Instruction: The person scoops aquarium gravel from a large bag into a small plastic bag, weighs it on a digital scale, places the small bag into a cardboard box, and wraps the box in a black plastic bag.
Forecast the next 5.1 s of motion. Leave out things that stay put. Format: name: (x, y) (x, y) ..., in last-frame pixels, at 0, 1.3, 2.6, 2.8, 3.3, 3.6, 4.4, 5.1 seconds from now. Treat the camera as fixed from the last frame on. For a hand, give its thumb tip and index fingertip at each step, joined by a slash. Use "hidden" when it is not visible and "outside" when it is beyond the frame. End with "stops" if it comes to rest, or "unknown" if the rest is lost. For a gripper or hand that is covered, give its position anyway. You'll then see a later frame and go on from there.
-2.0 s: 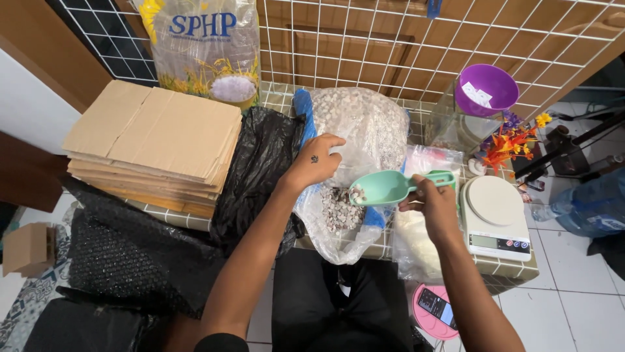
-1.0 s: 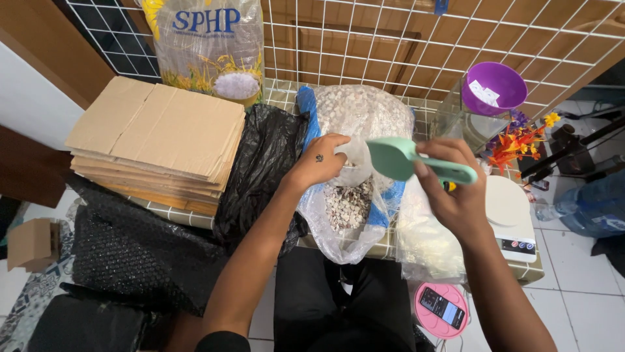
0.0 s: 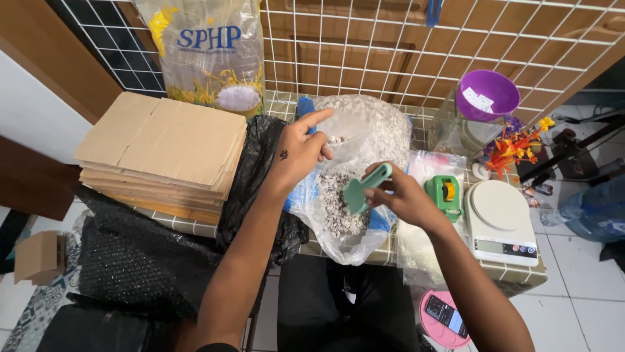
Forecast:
mint green plastic scoop: (361, 189) (363, 21) (359, 17) stops
small clear plastic bag: (342, 138) (310, 185) (430, 193) (452, 201) (465, 213) (475, 220) (528, 218) (529, 200)
left hand: (322, 137)/(333, 109) (293, 186)/(306, 156) (404, 191)/(434, 168) (425, 198)/(458, 175) (442, 208)/(472, 188) (454, 214)/(485, 195) (510, 207)/(518, 217) (522, 190)/(527, 182)
right hand: (369, 190)/(368, 172) outside (478, 185)/(470, 177) (514, 233)/(506, 226) (527, 258)/(516, 249) (529, 254)/(519, 246) (563, 219)/(562, 207) (574, 200)/(545, 196)

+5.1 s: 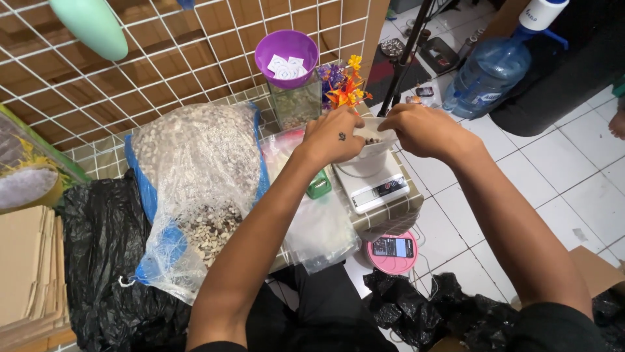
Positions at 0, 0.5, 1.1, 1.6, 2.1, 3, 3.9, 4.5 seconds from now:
mint green plastic scoop: (90, 24) (90, 24) (90, 24) (90, 24) (90, 24) (90, 24) (90, 24) (104, 31)
small clear plastic bag: (371, 142) (370, 148) (371, 147) (373, 148) (372, 147) (351, 153) stops
left hand: (356, 139)/(362, 126) (361, 140)/(363, 132) (361, 144)/(360, 134) (361, 144)/(367, 139) (358, 138)/(366, 132) (192, 230)/(199, 219) (172, 234)/(163, 200) (176, 269)/(163, 245)
right hand: (400, 127)/(381, 132) (385, 136)/(375, 136) (392, 141)/(385, 145) (380, 139)/(375, 139) (377, 134)/(377, 129) (227, 227)/(222, 226) (183, 197)/(178, 185) (96, 45)/(121, 8)

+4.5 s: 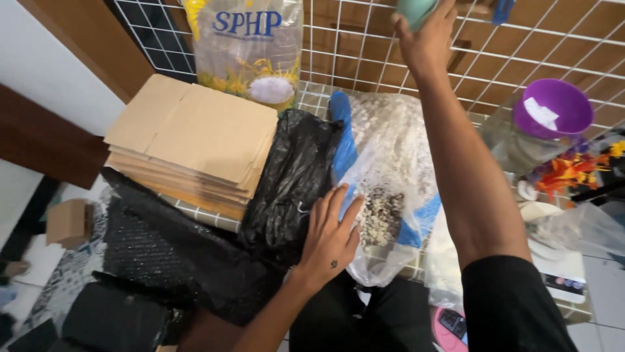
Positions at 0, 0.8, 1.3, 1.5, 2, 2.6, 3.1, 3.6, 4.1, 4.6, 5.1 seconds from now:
mint green plastic scoop: (414, 10) (415, 21) (439, 122) (426, 191) (411, 212) (397, 202) (391, 199) (405, 204) (469, 236) outside outside
left hand: (356, 223)/(362, 198) (352, 217)/(357, 207) (355, 215)/(357, 205) (357, 217)/(357, 197) (344, 213)/(355, 183) (341, 209)/(351, 168) (335, 212)/(348, 172) (345, 206)/(353, 173) (393, 215)/(407, 203) (527, 240)/(547, 227) outside
right hand: (399, 17)/outside (411, 11)/(435, 24) (422, 158)/(456, 96) (416, 213)/(424, 158) (393, 233)/(414, 193) (377, 217)/(404, 183) (373, 213)/(400, 181) (391, 222)/(420, 188) (458, 257)/(492, 221) (604, 294)/outside outside

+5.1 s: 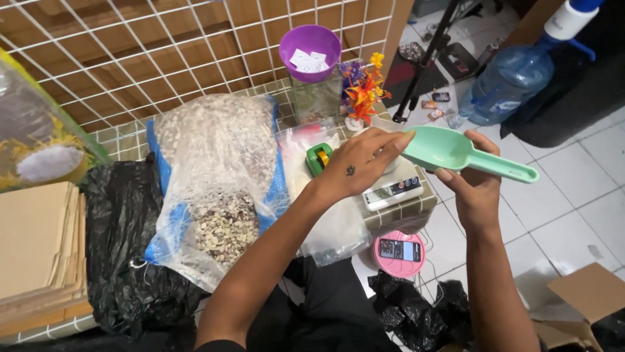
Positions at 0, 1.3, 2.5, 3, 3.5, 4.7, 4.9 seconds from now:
left hand: (403, 139)/(411, 136) (395, 123)/(402, 119) (399, 131)/(402, 125) (407, 133)/(405, 128) (404, 135)/(409, 130) (411, 135)/(408, 128) (410, 140)/(405, 132)
right hand: (441, 169)/(472, 131) (443, 156)/(475, 124) (432, 164)/(467, 129) (433, 170)/(471, 133) stops

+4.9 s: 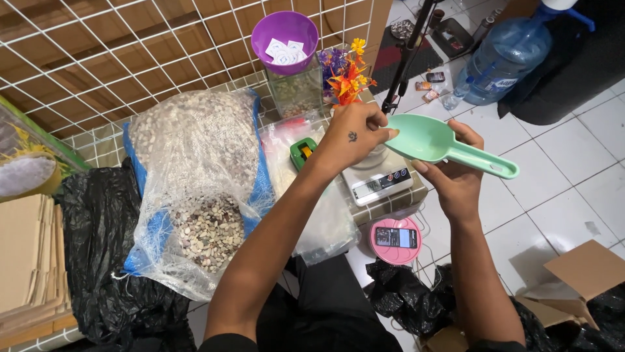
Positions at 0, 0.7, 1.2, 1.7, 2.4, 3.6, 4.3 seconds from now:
mint green plastic scoop: (437, 141) (436, 142) (436, 143) (435, 142) (434, 142) (429, 143) (415, 143)
left hand: (392, 134)/(386, 125) (379, 126)/(389, 126) (380, 123)/(389, 118) (386, 128)/(387, 120) (380, 129)/(391, 125) (373, 123)/(380, 116) (327, 153)/(330, 146)
right hand: (417, 163)/(455, 123) (415, 164)/(455, 125) (417, 165)/(459, 126) (416, 164)/(457, 125) (415, 166)/(456, 126) (410, 167)/(452, 125) (397, 168)/(437, 124)

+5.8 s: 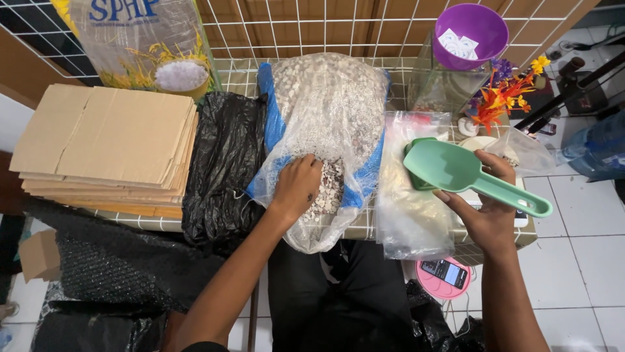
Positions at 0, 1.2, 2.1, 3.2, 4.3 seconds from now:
mint green plastic scoop: (461, 171) (505, 195) (599, 223) (467, 189) outside
left hand: (304, 183)/(316, 173) (388, 169)/(389, 156) (501, 143)/(513, 136) (312, 196)/(312, 185) (334, 236)/(324, 188)
right hand: (440, 195)/(481, 154) (479, 216)/(535, 178) (562, 242)/outside (446, 212)/(489, 170) outside

